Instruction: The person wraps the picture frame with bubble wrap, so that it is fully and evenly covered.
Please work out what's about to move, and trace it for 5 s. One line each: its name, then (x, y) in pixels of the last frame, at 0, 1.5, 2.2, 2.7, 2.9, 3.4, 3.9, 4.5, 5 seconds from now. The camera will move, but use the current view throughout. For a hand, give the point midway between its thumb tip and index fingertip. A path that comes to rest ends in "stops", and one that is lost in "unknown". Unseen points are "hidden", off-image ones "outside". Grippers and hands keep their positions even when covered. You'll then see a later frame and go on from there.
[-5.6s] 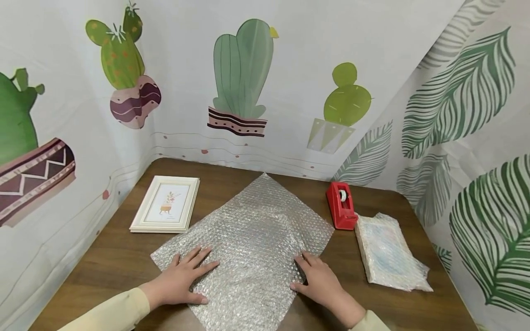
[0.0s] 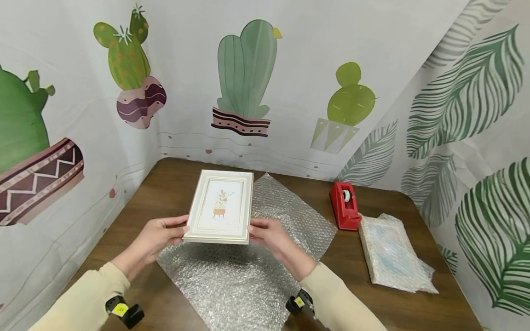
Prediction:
white picture frame: (220, 206) (255, 242) (256, 245) (257, 247) (256, 245) (258, 245) (258, 245) (259, 242) (258, 240)
left hand: (189, 224) (226, 258) (229, 261) (231, 262) (231, 261) (231, 259) (231, 260) (232, 256) (232, 253)
right hand: (248, 226) (282, 266) (283, 267) (284, 267) (284, 267) (283, 267) (284, 267) (285, 264) (285, 262)

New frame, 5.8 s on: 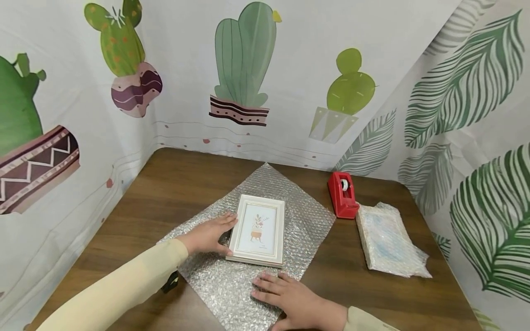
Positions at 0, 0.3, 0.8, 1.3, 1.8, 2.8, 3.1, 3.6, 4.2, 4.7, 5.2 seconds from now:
left hand: (235, 238) (235, 239) (235, 239) (235, 232) (234, 222) (233, 219) (233, 220) (234, 219) (252, 228) (259, 245) (261, 247)
right hand: (259, 313) (258, 320) (256, 315) (264, 256) (270, 236) stops

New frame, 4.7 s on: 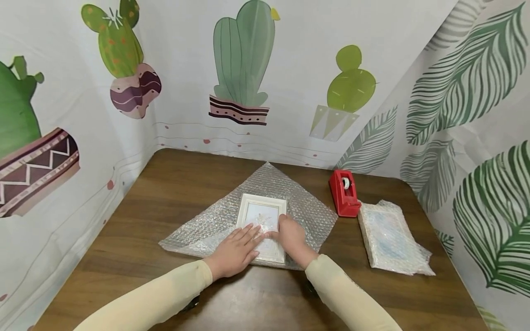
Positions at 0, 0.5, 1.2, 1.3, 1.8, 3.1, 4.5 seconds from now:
right hand: (273, 235) (274, 233) (304, 185) (304, 184) (291, 179) (272, 206) (263, 228)

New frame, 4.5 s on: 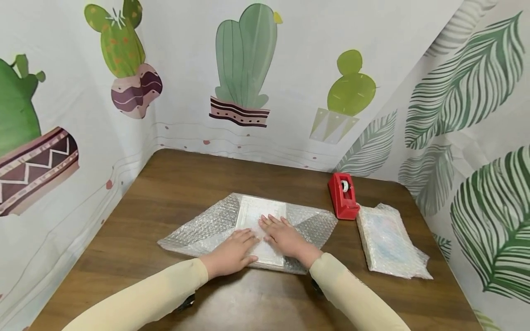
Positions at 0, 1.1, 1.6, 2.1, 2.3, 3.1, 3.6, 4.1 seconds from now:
right hand: (262, 230) (299, 207) (316, 215) (318, 211) (315, 208) (317, 208) (304, 212) (306, 210)

